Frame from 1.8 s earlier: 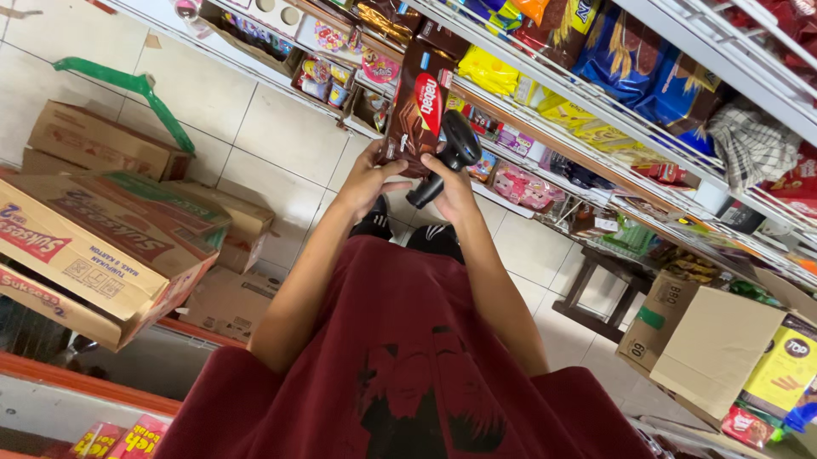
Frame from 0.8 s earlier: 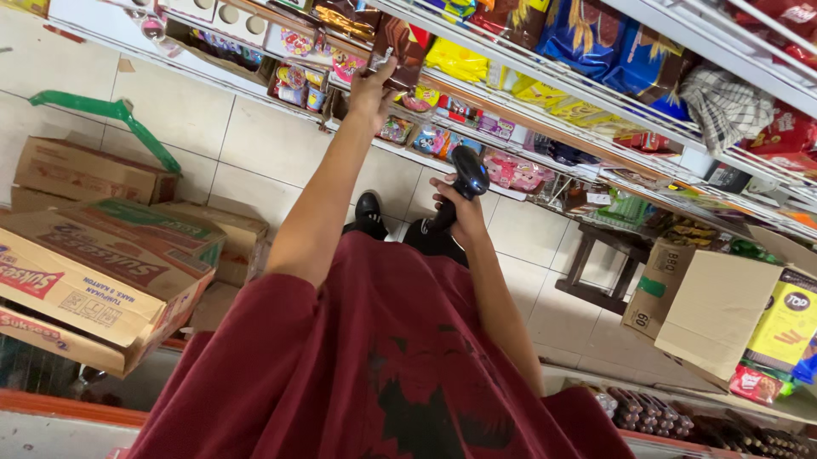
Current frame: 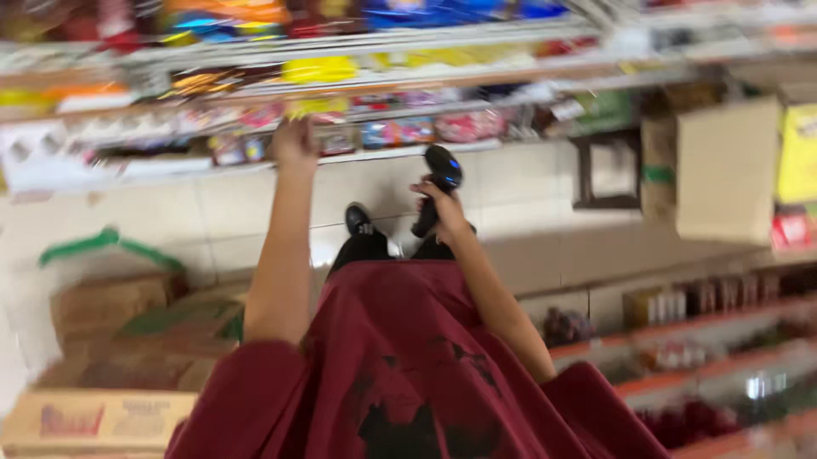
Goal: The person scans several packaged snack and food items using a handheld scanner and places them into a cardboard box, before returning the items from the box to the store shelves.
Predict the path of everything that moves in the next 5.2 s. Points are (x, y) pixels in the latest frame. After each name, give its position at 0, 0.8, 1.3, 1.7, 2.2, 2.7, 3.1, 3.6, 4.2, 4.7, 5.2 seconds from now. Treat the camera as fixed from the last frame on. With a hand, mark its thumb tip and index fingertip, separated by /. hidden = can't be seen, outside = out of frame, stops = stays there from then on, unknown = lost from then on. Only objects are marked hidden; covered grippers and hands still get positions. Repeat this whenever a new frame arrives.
black handheld barcode scanner: (439, 179) (694, 278) (802, 229) outside outside outside outside outside outside outside outside
open cardboard box of snacks: (760, 168) (760, 168) (760, 168) (810, 178) (776, 167) (780, 164) (813, 155) outside (778, 178) (787, 169) (762, 190)
left hand: (289, 109)/(293, 105) (642, 220)/(640, 219) (701, 175)/(687, 160) (737, 179)/(709, 143) (726, 198)/(709, 165) (714, 208)/(706, 168) (710, 206)/(700, 170) (728, 199)/(718, 162) (717, 209)/(714, 172) (717, 201)/(711, 165) (698, 155)/(709, 129)
right hand: (424, 183)/(425, 175) (675, 275)/(675, 268) (785, 234)/(793, 229) outside outside outside outside outside outside outside outside

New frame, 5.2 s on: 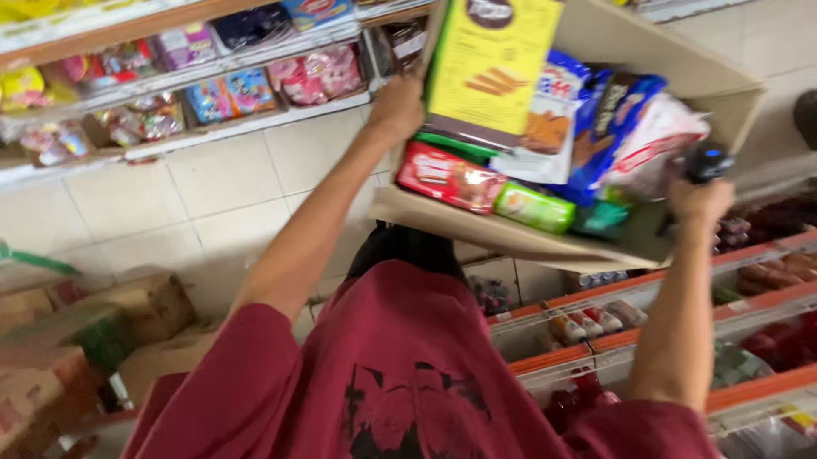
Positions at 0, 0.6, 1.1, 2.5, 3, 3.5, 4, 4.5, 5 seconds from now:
black handheld barcode scanner: (703, 167) (678, 162) (664, 155) (655, 52) (630, 82) (668, 64) (643, 72) (642, 70) (634, 57)
open cardboard box of snacks: (562, 128) (554, 126) (539, 118) (498, 101) (480, 108) (507, 104) (489, 99) (482, 113) (478, 111)
left hand: (409, 99)/(418, 64) (411, 82)/(416, 42) (396, 105)/(399, 71) (361, 190)/(354, 172) (335, 189)/(328, 166) (350, 173)/(340, 140) (331, 156)/(323, 130) (331, 161)/(324, 140) (336, 181)/(326, 158)
right hand: (672, 163)/(693, 173) (653, 168)/(664, 173) (643, 163)/(649, 158) (640, 75)/(658, 60) (610, 109)/(639, 101) (646, 90)/(675, 73) (619, 92)/(644, 82) (619, 92)/(642, 88) (618, 82)/(633, 77)

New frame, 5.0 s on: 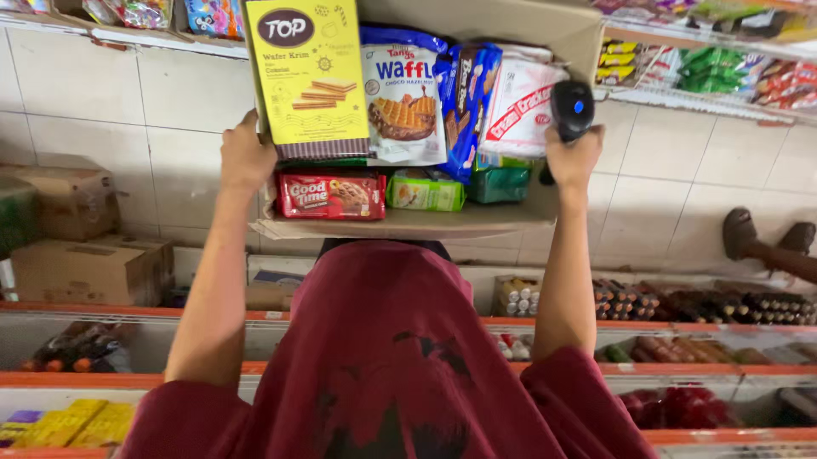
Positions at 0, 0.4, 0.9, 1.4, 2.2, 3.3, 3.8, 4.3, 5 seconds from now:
black handheld barcode scanner: (571, 111) (573, 117) (506, 159) (482, 190) (447, 183) (386, 171) (258, 154) (78, 160) outside
red Good Time cookie pack: (331, 196) (331, 196) (345, 194) (354, 193) (358, 161) (315, 155) (131, 161) outside outside
left hand: (264, 135)/(261, 110) (256, 139)/(248, 114) (385, 226)/(403, 194) (394, 220)/(422, 170) (348, 124)/(379, 123) (330, 137)/(271, 102) (149, 172)/(139, 126) outside outside
right hand: (553, 130)/(567, 129) (553, 136)/(567, 124) (491, 175)/(518, 144) (459, 196)/(468, 186) (418, 192)/(427, 180) (343, 201)/(362, 162) (222, 169)/(240, 137) (60, 188)/(70, 168) outside

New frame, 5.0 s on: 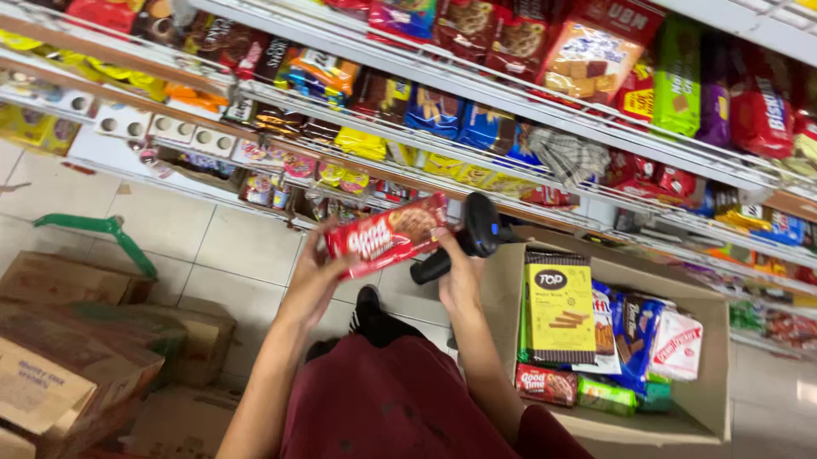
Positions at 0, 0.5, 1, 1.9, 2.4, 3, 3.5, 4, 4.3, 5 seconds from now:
black handheld barcode scanner: (471, 233) (539, 147) (536, 56) (533, 298) (609, 411) (631, 425) (642, 432) (616, 404) (538, 374) (494, 287)
red Good Time cookie pack: (388, 236) (502, 40) outside hidden hidden hidden hidden hidden hidden hidden
red Good Time cookie pack: (546, 384) (546, 384) (546, 384) (546, 384) (543, 369) (520, 361) (555, 378) (530, 343) (475, 306) (436, 269)
left hand: (360, 265)/(346, 227) (486, 38)/outside (499, 10)/outside (488, 278)/(501, 256) (555, 390)/(571, 380) (559, 382)/(583, 378) (578, 406)/(601, 380) (551, 319)/(561, 309) (480, 275)/(507, 276) (455, 289)/(500, 259)
right hand: (440, 234)/(460, 220) (499, 132)/(538, 112) (507, 46)/(536, 28) (513, 301)/(517, 299) (590, 402)/(594, 397) (616, 415)/(617, 409) (627, 421)/(625, 415) (601, 422)/(601, 405) (543, 396)/(544, 367) (478, 290)/(482, 275)

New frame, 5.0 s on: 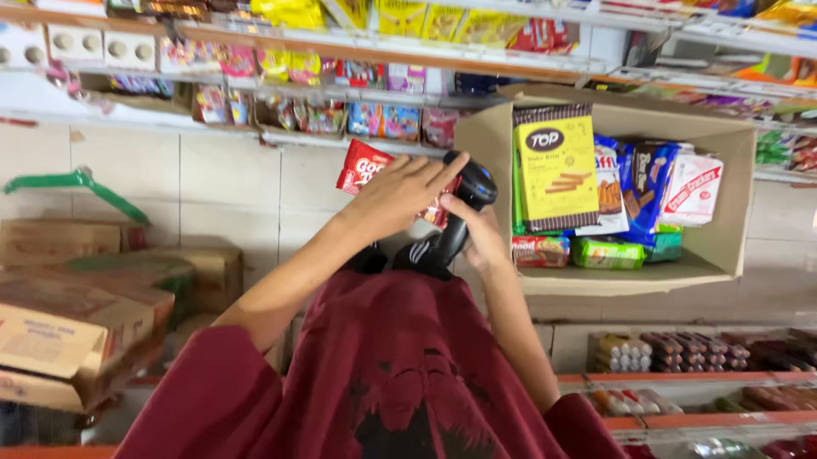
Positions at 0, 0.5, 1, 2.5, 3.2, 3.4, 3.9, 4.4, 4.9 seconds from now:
black handheld barcode scanner: (467, 191) (491, 112) outside (579, 144) (637, 251) (633, 247) (642, 247) (652, 246) (644, 245)
red Good Time cookie pack: (396, 182) (428, 38) outside outside stops
red Good Time cookie pack with rainbow end: (540, 251) (540, 251) (540, 251) hidden (512, 256) (505, 253) (503, 252) (511, 252) (638, 264)
left hand: (417, 200)/(461, 152) (402, 108)/(414, 19) outside (557, 123)/(563, 89) (549, 260)/(552, 249) (543, 260)/(550, 256) (541, 249)/(536, 247) (549, 249)/(543, 247) (641, 227)/(637, 220)
right hand: (448, 197)/(453, 180) (477, 96)/(472, 73) outside (550, 141)/(569, 127) (617, 255)/(625, 252) (613, 254)/(620, 251) (620, 254)/(622, 252) (629, 252)/(633, 248) (635, 262)/(627, 234)

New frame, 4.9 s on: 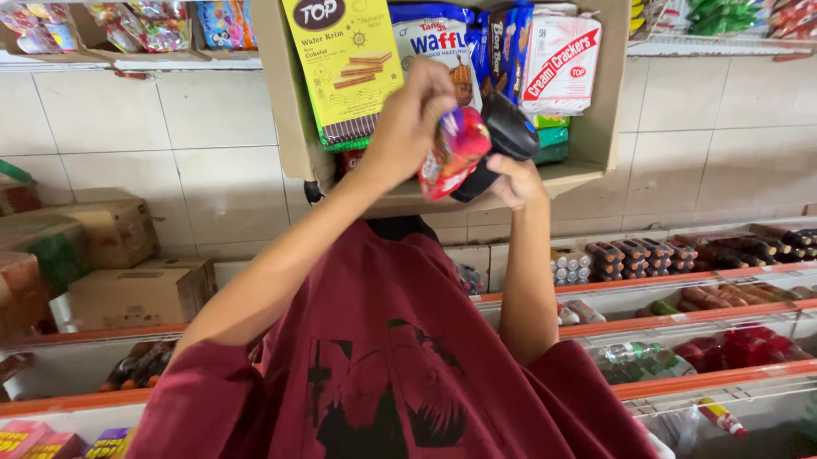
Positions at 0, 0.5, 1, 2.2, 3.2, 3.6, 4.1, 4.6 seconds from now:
black handheld barcode scanner: (504, 135) (479, 102) (430, 138) outside outside outside (507, 138) (529, 156)
red Good Time cookie pack with rainbow end: (453, 153) (420, 101) (367, 87) outside hidden hidden hidden hidden
left hand: (458, 103)/(450, 93) (406, 78)/(377, 45) (362, 83)/(374, 58) outside outside (133, 37)/outside (395, 173)/(405, 168) (419, 160)/(425, 140)
right hand: (491, 157)/(489, 124) (440, 114)/(455, 85) (438, 156)/(441, 120) outside outside (188, 6)/outside (487, 129)/(503, 119) (512, 153)/(512, 145)

